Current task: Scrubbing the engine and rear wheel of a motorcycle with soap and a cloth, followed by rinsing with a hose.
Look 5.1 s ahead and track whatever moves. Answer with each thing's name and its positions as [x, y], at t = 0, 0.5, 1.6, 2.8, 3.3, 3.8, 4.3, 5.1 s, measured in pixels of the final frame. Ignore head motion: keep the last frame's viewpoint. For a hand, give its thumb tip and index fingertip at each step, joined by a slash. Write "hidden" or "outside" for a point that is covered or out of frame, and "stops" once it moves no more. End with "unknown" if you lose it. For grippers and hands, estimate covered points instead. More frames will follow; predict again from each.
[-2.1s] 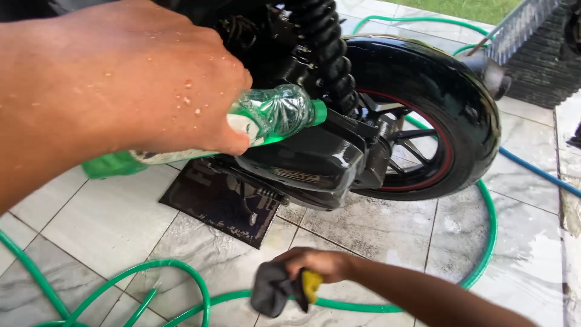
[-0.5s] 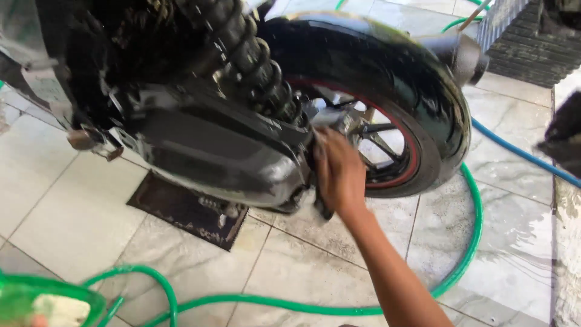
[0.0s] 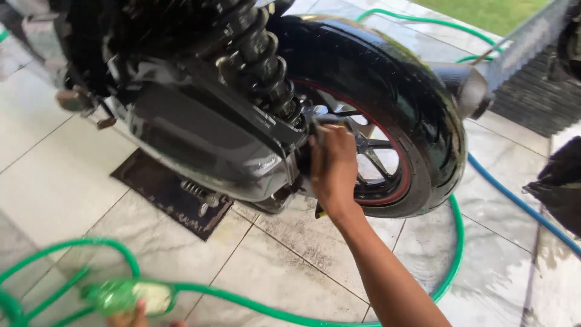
green dish soap bottle: [132, 298] [188, 273] [219, 270] stops
dark gray cloth with yellow sponge: [317, 154] [344, 179] [325, 141] [307, 170] [318, 171] [323, 173] [321, 181] [289, 196]
left hand: [151, 296]/[135, 284] [196, 276]/[179, 262] [226, 200]/[222, 175] [308, 129]/[306, 145] [306, 131]/[305, 141] [307, 129]/[306, 135] [308, 130]/[307, 133] [239, 195]/[257, 177]
right hand: [316, 146]/[319, 139] [340, 177]/[346, 177] [306, 156]/[303, 147] [319, 156]/[324, 152] [312, 174]/[309, 164] [339, 149]/[335, 144] [318, 131]/[320, 134] [276, 193]/[287, 186]

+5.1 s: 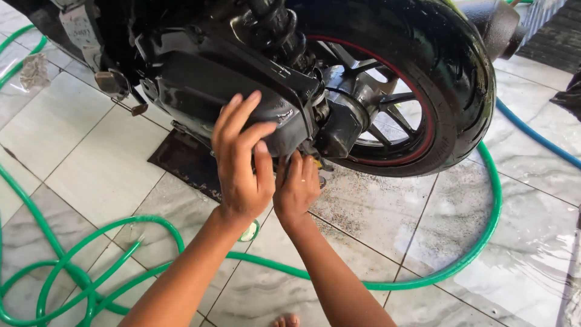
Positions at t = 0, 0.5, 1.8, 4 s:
green dish soap bottle: [248, 231] [248, 231] [203, 301] [103, 62]
dark gray cloth with yellow sponge: [309, 159] [302, 171] [274, 258] [283, 238]
left hand: [259, 142]/[275, 125] [225, 213]/[204, 206] [212, 303]/[204, 298] [94, 94]/[61, 35]
right hand: [296, 157]/[306, 149] [294, 180]/[304, 162] [270, 234]/[272, 237] [291, 219]/[277, 225]

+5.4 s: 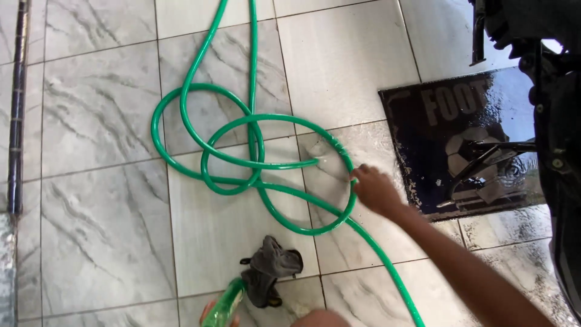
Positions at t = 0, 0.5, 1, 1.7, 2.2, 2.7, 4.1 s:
beige rag: hidden hidden outside outside outside [334, 65] hidden
left hand: [241, 309]/[213, 300] [180, 111]/[162, 85] [276, 37]/[273, 18] [281, 57]/[277, 38] [283, 41]/[281, 23] [307, 94]/[305, 79] [489, 168]/[530, 154]
right hand: [357, 186]/[353, 184] [372, 58]/[373, 56] outside outside outside [337, 58]/[342, 64] unknown

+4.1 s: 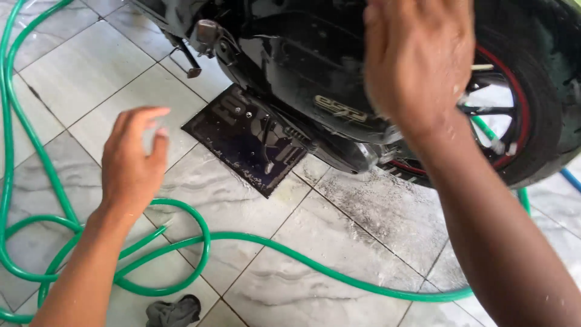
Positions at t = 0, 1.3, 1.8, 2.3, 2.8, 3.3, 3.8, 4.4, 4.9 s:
beige rag: hidden [440, 110] [438, 91] [438, 108] [438, 84] [446, 90] [453, 134] [355, 144] [374, 139]
left hand: [152, 133]/[159, 110] [395, 73]/[388, 28] [393, 74]/[382, 34] [392, 75]/[382, 36] [389, 79]/[378, 43] [394, 78]/[379, 42] [386, 89]/[380, 47] [307, 196]/[314, 175] [305, 199]/[316, 191]

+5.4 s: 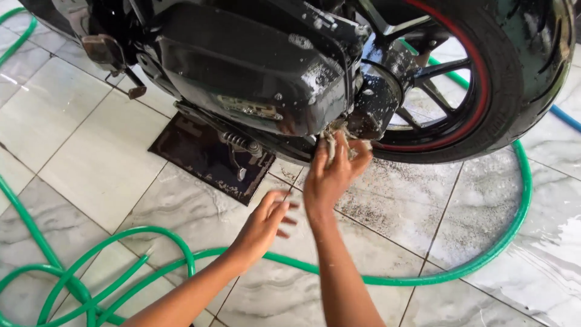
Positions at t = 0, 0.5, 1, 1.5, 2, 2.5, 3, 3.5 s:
beige rag: [338, 139] [302, 135] [286, 139] [287, 130] [329, 167] [374, 65] [281, 238] [265, 237]
left hand: [283, 200]/[290, 195] [255, 156]/[278, 155] [262, 150]/[278, 156] [260, 148]/[263, 142] [269, 201]/[273, 183] unknown
right hand: [325, 144]/[335, 133] [279, 141]/[272, 125] [275, 161]/[261, 144] [265, 135]/[254, 120] [328, 169]/[331, 163] [362, 83]/[382, 57] [292, 220]/[274, 221] [276, 220]/[254, 220]

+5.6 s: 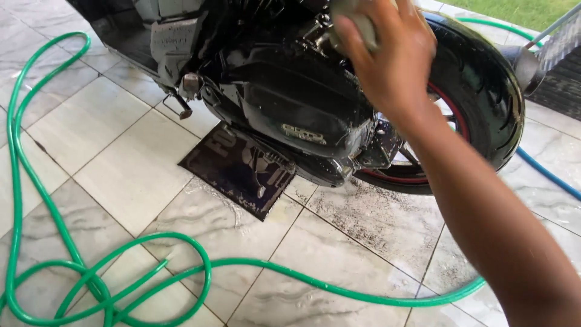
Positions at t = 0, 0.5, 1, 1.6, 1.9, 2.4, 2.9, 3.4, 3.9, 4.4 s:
beige rag: [354, 25] outside [372, 38] outside [347, 2] [322, 20] [341, 17] [347, 18] outside [341, 12]
right hand: [342, 22]/[359, 15] [369, 31]/outside [374, 29]/outside outside [343, 35]/[340, 7] [374, 45]/[367, 35] outside [359, 40]/[352, 20] [337, 15]/outside [359, 26]/outside

